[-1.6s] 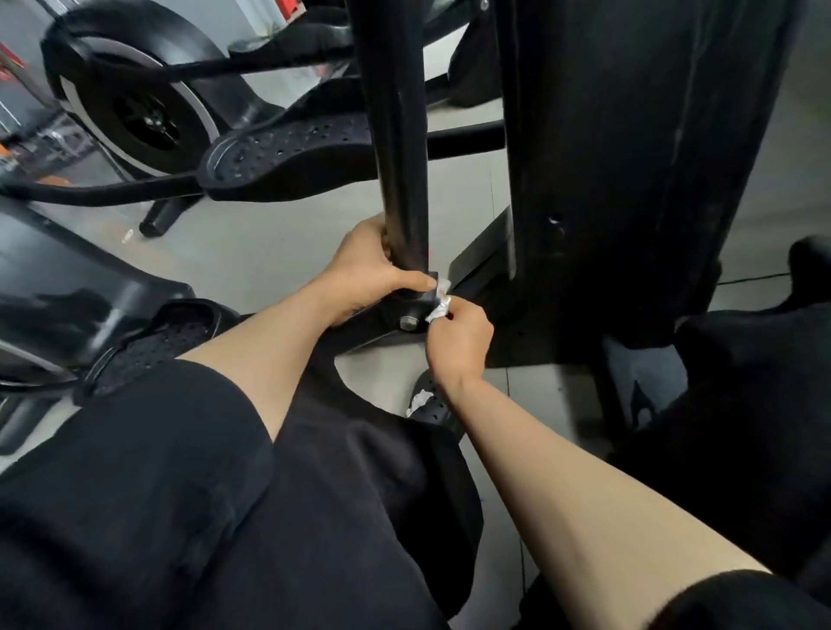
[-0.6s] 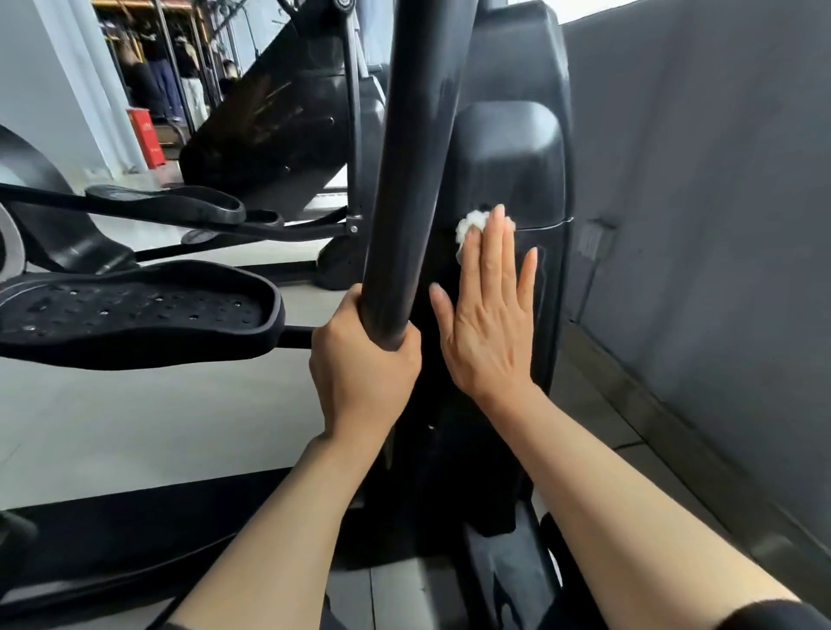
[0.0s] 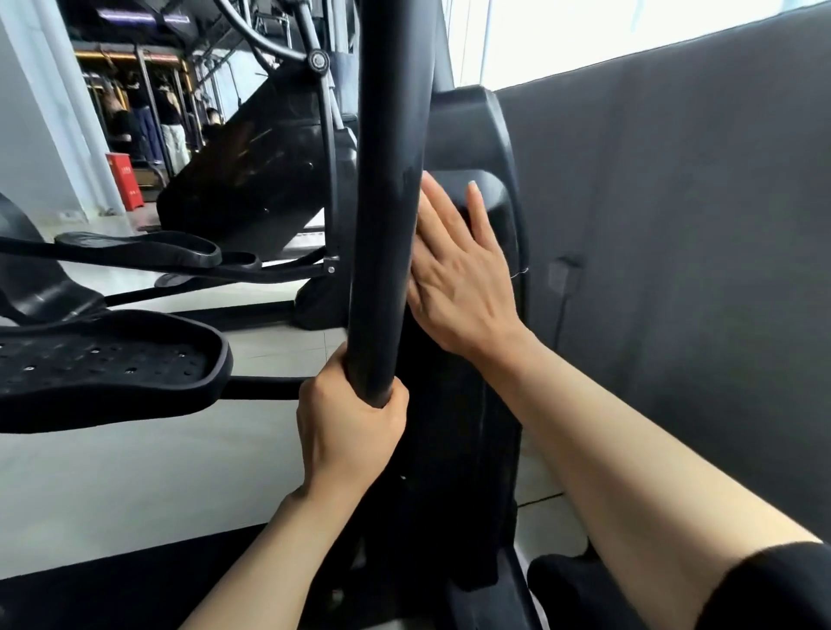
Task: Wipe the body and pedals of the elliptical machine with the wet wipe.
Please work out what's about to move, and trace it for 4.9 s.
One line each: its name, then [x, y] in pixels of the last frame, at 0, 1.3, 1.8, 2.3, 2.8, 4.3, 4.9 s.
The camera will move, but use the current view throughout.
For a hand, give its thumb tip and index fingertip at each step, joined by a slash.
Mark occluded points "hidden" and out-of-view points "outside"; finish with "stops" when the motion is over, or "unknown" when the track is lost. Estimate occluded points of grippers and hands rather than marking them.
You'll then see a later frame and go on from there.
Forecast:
crumpled white wet wipe: hidden [507, 256] [474, 299] [466, 333] [488, 357] [515, 364] [466, 349]
left hand: [392, 377]/[378, 388] [386, 380]/[366, 397] [392, 379]/[377, 385] [390, 380]/[374, 390] [389, 378]/[370, 387] [410, 388]/[384, 375] [409, 421]/[396, 417]
right hand: [392, 247]/[391, 183] [465, 293]/[516, 248] [433, 349]/[474, 294] [428, 374]/[465, 321] [486, 390]/[488, 345] [504, 379]/[511, 358] [433, 391]/[469, 344]

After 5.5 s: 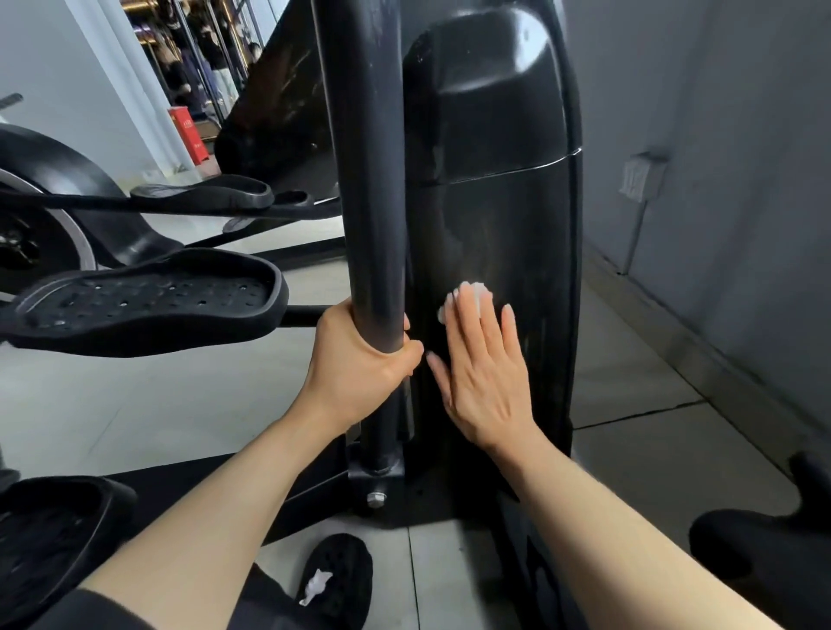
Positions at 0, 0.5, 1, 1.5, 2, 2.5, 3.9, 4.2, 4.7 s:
crumpled white wet wipe: [461, 299] [414, 256] [448, 292] [509, 314] [512, 387] [508, 420] [537, 417] [554, 432] [505, 481]
left hand: [413, 343]/[402, 334] [382, 343]/[372, 334] [371, 360]/[353, 362] [368, 365]/[351, 377] [376, 375]/[370, 380] [381, 372]/[376, 380] [415, 394]/[405, 413] [427, 390]/[420, 408] [447, 392]/[434, 404]
right hand: [432, 346]/[454, 289] [396, 317]/[404, 256] [419, 337]/[447, 290] [474, 329]/[531, 310] [485, 392]/[523, 377] [490, 420]/[515, 415] [546, 424]/[545, 417] [557, 431]/[558, 423] [506, 489]/[510, 480]

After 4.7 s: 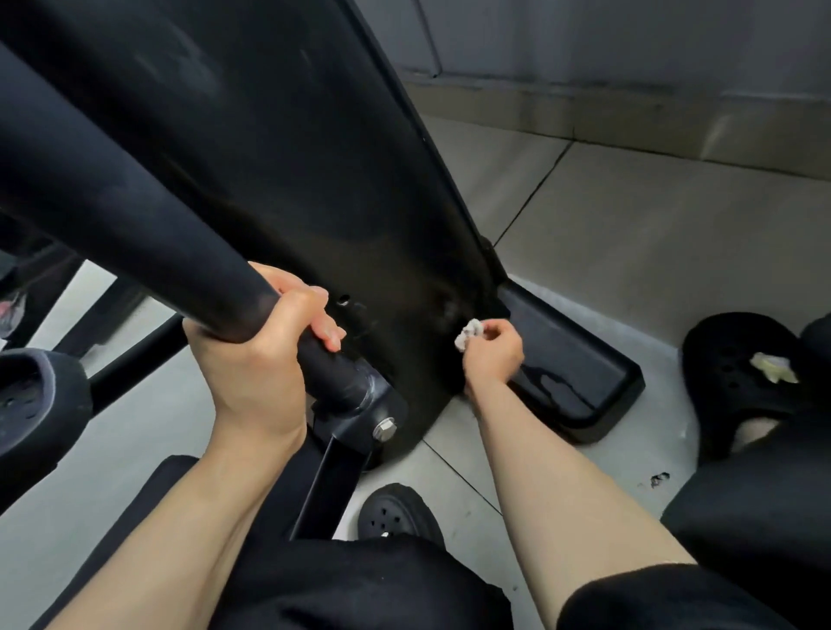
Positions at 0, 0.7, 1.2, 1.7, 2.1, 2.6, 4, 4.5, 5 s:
crumpled white wet wipe: [469, 334] [397, 296] [365, 341] [315, 241] [257, 190] [410, 326] [428, 364] [446, 381] [431, 414]
left hand: [320, 291]/[314, 317] [283, 331]/[278, 353] [234, 375]/[228, 400] [198, 406]/[193, 423] [177, 416]/[178, 414] [268, 465]/[248, 455] [394, 458]/[373, 389] [398, 480]/[388, 414] [397, 484]/[397, 423]
right hand: [474, 340]/[472, 329] [407, 301]/[406, 307] [374, 341]/[372, 343] [324, 245]/[317, 246] [277, 199]/[260, 189] [423, 341]/[410, 327] [434, 369]/[431, 361] [441, 391]/[449, 375] [421, 429]/[421, 407]

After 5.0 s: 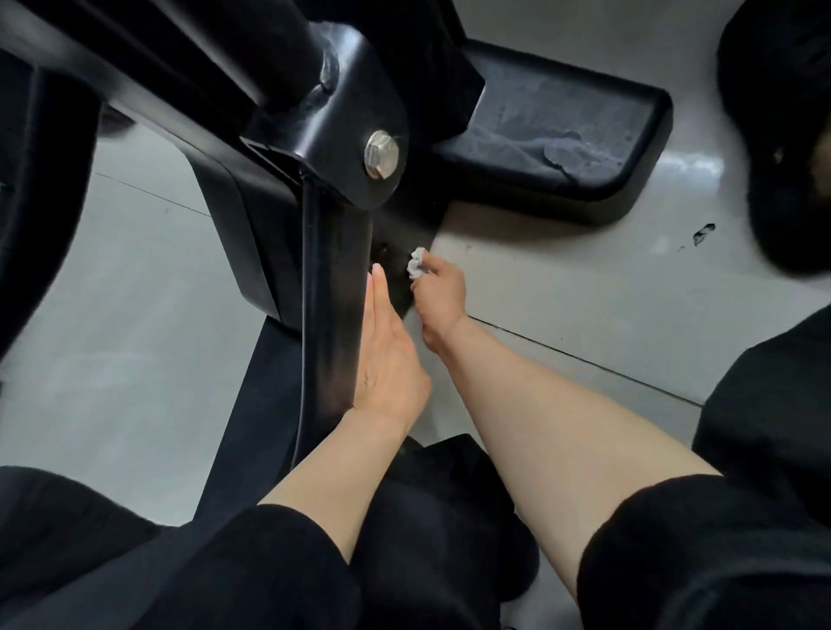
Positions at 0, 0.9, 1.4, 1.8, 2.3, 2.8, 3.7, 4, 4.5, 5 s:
crumpled white wet wipe: [417, 262] [376, 252] [582, 156] [606, 142] [519, 147] [478, 111] [587, 69] [647, 132] [502, 176] [506, 161]
left hand: [401, 342]/[378, 269] [367, 349]/[335, 271] [500, 258]/[508, 176] [484, 203]/[475, 125] [471, 200]/[465, 131] [449, 200]/[448, 150] [495, 202]/[502, 145] [527, 230]/[531, 158] [493, 180]/[504, 190] [492, 179]/[496, 171]
right hand: [410, 282]/[403, 260] [371, 247]/[380, 235] [597, 177]/[573, 166] [625, 174]/[599, 160] [549, 185]/[523, 164] [510, 138]/[480, 106] [609, 76]/[582, 70] [659, 156]/[638, 145] [507, 189]/[503, 195] [595, 141]/[581, 138]

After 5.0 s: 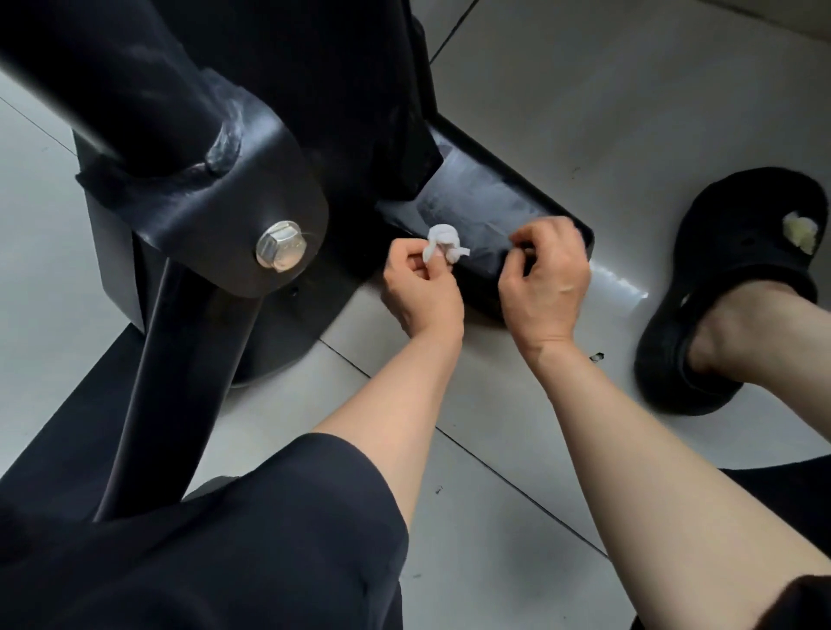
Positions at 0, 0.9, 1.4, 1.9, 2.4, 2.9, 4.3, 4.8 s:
crumpled white wet wipe: [444, 243] [533, 272] [389, 134] [431, 111] [359, 197] [6, 320] outside outside
left hand: [427, 254]/[432, 251] [506, 273]/[497, 281] [370, 198]/[354, 119] [362, 216]/[350, 119] [307, 393]/[328, 347] [150, 552]/[53, 470] outside outside
right hand: [527, 254]/[516, 247] [551, 283]/[543, 273] [402, 143]/[395, 138] [442, 109]/[432, 107] [353, 191]/[352, 206] [102, 350]/[19, 320] outside outside

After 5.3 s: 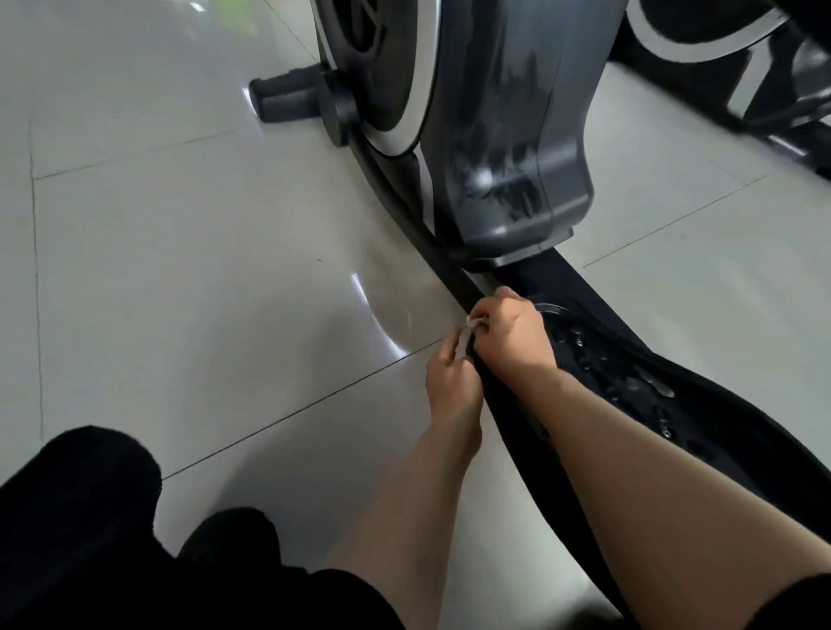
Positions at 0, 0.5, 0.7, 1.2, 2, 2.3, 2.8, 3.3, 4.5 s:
crumpled white wet wipe: [469, 333] [494, 291] [479, 268] outside outside outside outside outside outside
left hand: [468, 353]/[474, 321] [466, 336]/[462, 313] [475, 268]/[488, 255] outside outside outside outside outside outside
right hand: [487, 325]/[475, 322] [505, 293]/[498, 299] [484, 278]/[479, 267] outside outside outside outside outside outside

